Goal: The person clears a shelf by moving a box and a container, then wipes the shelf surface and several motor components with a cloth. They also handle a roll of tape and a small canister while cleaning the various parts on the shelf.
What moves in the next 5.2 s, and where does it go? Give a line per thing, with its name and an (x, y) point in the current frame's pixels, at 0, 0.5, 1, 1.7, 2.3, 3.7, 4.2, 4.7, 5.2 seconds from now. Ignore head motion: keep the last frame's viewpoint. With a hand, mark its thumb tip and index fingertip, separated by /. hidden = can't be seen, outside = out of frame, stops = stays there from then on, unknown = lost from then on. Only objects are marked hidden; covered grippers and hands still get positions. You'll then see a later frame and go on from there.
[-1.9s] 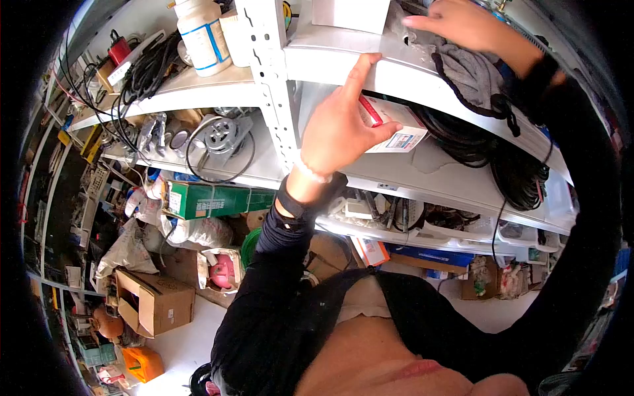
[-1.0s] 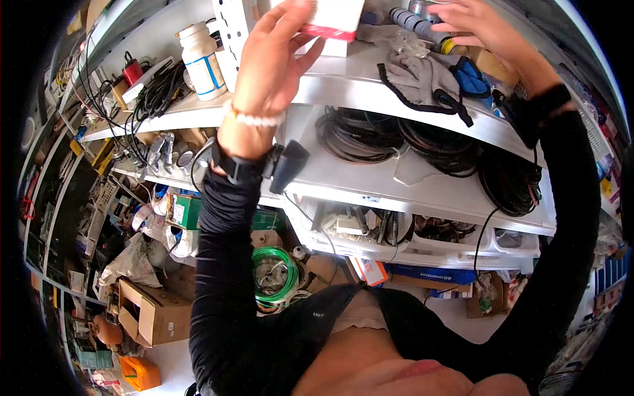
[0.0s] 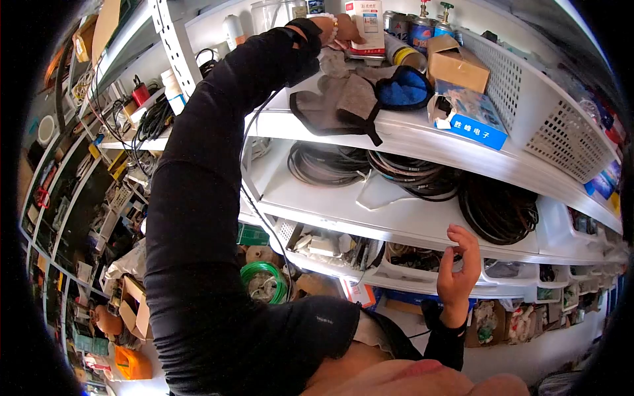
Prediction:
gray and blue cleaning cloth: (357, 101) (357, 101) (357, 101) (336, 73) (361, 87) (402, 188) (361, 265) (365, 286) (343, 170)
open white cardboard box: (272, 72) (272, 72) (272, 72) (272, 72) (272, 72) (272, 72) (263, 71) (279, 54) (289, 54)
crumpled clear plastic bag: (334, 63) (310, 79) (297, 67) (305, 63) stops
left hand: (365, 43)/(354, 42) (299, 69)/(306, 62) (282, 47)/(292, 45) (242, 129)/(228, 107) (244, 129)/(227, 108) (246, 121)/(231, 105) (250, 59)/(237, 44) (288, 48)/(261, 22) (285, 44)/(272, 21)
right hand: (451, 250)/(451, 235) (431, 216)/(424, 202) (342, 98)/(359, 68) (308, 72)/(328, 54) (333, 81)/(352, 84) (404, 211)/(413, 183) (366, 282)/(369, 253) (375, 300)/(375, 276) (370, 199)/(360, 150)

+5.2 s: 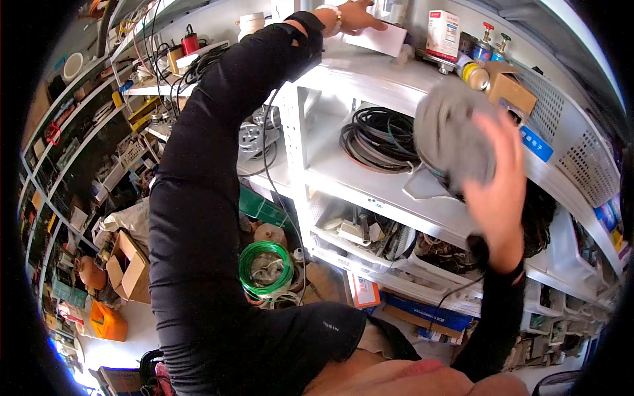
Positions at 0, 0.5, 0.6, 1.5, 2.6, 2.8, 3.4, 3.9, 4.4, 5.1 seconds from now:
gray and blue cleaning cloth: (454, 134) (365, 74) (364, 77) (376, 60) (403, 228) (365, 224) (261, 227) (243, 211) (252, 198) (319, 189)
open white cardboard box: (376, 38) (360, 31) stops
left hand: (385, 26)/(370, 4) (292, 28)/(268, 6) (296, 49)/(262, 29) (296, 62)/(272, 45) (295, 81)/(277, 61) (301, 162)/(289, 141) (225, 224)/(228, 217) (191, 208)/(193, 205) (223, 155)/(223, 159) (277, 153)/(284, 139)
right hand: (470, 164)/(481, 118) (358, 71)/(365, 55) (339, 62)/(351, 55) (330, 43)/(336, 49) (408, 241)/(407, 217) (382, 217)/(379, 204) (295, 220)/(291, 213) (283, 193)/(283, 190) (285, 184)/(300, 157) (344, 142)/(349, 139)

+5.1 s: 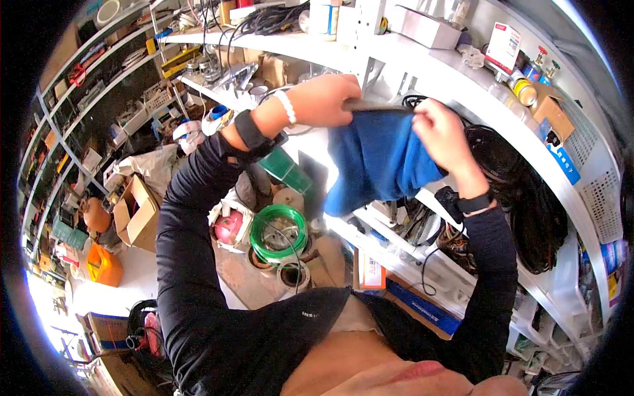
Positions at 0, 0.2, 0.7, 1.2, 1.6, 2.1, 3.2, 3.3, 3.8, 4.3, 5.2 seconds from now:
gray and blue cleaning cloth: (381, 156) (394, 131) (413, 204) (427, 225) (427, 227) (396, 198) (422, 83) (412, 80) (480, 111) (517, 182) (563, 188)
open white cardboard box: (426, 28) (426, 28) (426, 28) (450, 37) (434, 34) stops
small blue box with white lettering: (560, 156) (560, 156) (560, 156) (560, 156) (560, 156) (560, 156) (560, 156) (560, 156) (560, 156) (560, 156) (504, 88)
left hand: (347, 112)/(356, 100) (352, 92)/(371, 75) (421, 33)/(418, 29) (441, 41)/(442, 39) (454, 269)/(455, 219) (393, 346)/(361, 315) (397, 32)/(397, 31) (400, 21)/(398, 16) (479, 98)/(480, 68) (512, 198)/(535, 182) (500, 92)/(517, 91)
right hand: (415, 118)/(418, 116) (451, 98)/(448, 90) (451, 154)/(438, 154) (462, 197)/(449, 196) (449, 196)/(436, 194) (421, 187)/(405, 183) (411, 65)/(440, 53) (393, 59)/(411, 49) (485, 102)/(500, 89) (520, 190)/(525, 178) (588, 188)/(601, 168)

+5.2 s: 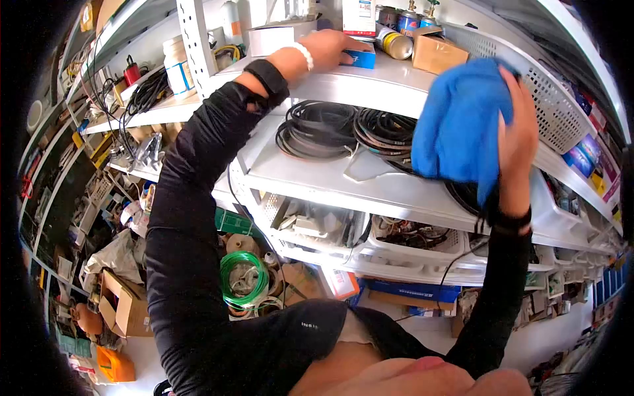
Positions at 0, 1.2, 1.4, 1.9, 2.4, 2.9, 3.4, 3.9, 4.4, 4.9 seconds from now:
gray and blue cleaning cloth: (464, 124) (291, 98) (247, 112) (421, 147) (414, 145) (269, 128) (250, 156) (238, 175) (344, 202) (424, 224)
left hand: (350, 63)/(372, 50) (241, 134)/(224, 102) (247, 110)/(228, 72) (419, 111)/(432, 80) (421, 123)/(448, 105) (263, 102)/(275, 77) unknown
right hand: (501, 106)/(506, 73) (293, 107)/(288, 74) (249, 103)/(235, 84) (447, 121)/(436, 91) (432, 137)/(456, 105) (298, 107)/(278, 78) unknown

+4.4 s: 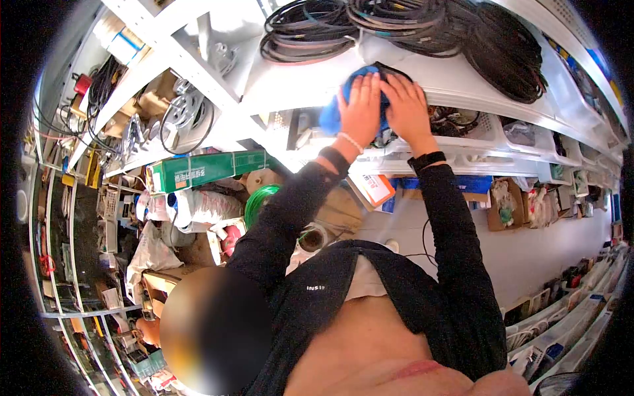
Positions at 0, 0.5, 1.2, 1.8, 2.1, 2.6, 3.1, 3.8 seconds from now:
gray and blue cleaning cloth: (365, 97) (460, 110) (431, 122) (247, 190) (210, 223) (180, 248) (153, 225) (118, 189)
left hand: (376, 102)/(375, 75) (481, 108)/(489, 88) (446, 116)/(450, 98) (226, 222)/(218, 189) (189, 242)/(165, 203) (178, 248)/(173, 227) (152, 228)/(153, 213) (117, 189)/(115, 172)
right hand: (393, 105)/(382, 81) (489, 113)/(489, 92) (457, 110)/(455, 91) (274, 140)/(258, 124) (224, 199)/(228, 182) (111, 320)/(112, 303) (67, 286)/(69, 282) (136, 176)/(132, 149)

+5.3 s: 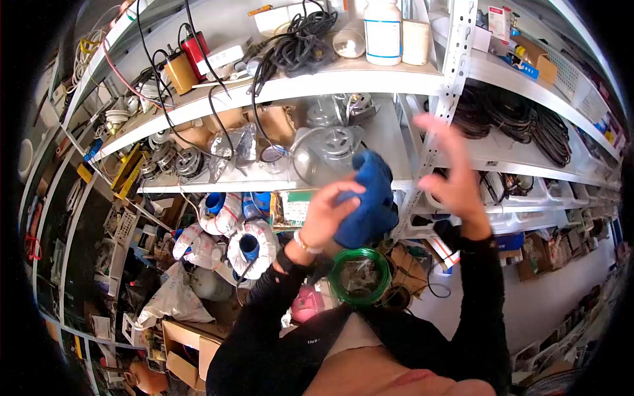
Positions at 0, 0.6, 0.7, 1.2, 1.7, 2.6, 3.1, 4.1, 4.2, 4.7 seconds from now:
gray and blue cleaning cloth: (369, 201) (413, 83) (411, 81) (387, 80) (397, 73) (348, 69) (401, 76) (340, 67) (352, 70) (385, 79)
left hand: (357, 205)/(361, 190) (395, 84)/(406, 64) (387, 84)/(394, 63) (351, 86)/(341, 62) (387, 101)/(374, 59) (342, 88)/(338, 55) (399, 101)/(407, 67) (340, 89)/(334, 64) (346, 90)/(342, 59) (371, 94)/(385, 75)
right hand: (419, 182)/(434, 121) (429, 86)/(429, 63) (410, 85)/(419, 62) (363, 91)/(362, 61) (399, 85)/(408, 61) (349, 75)/(352, 56) (418, 86)/(427, 71) (349, 89)/(356, 65) (362, 87)/(370, 63) (406, 94)/(414, 71)

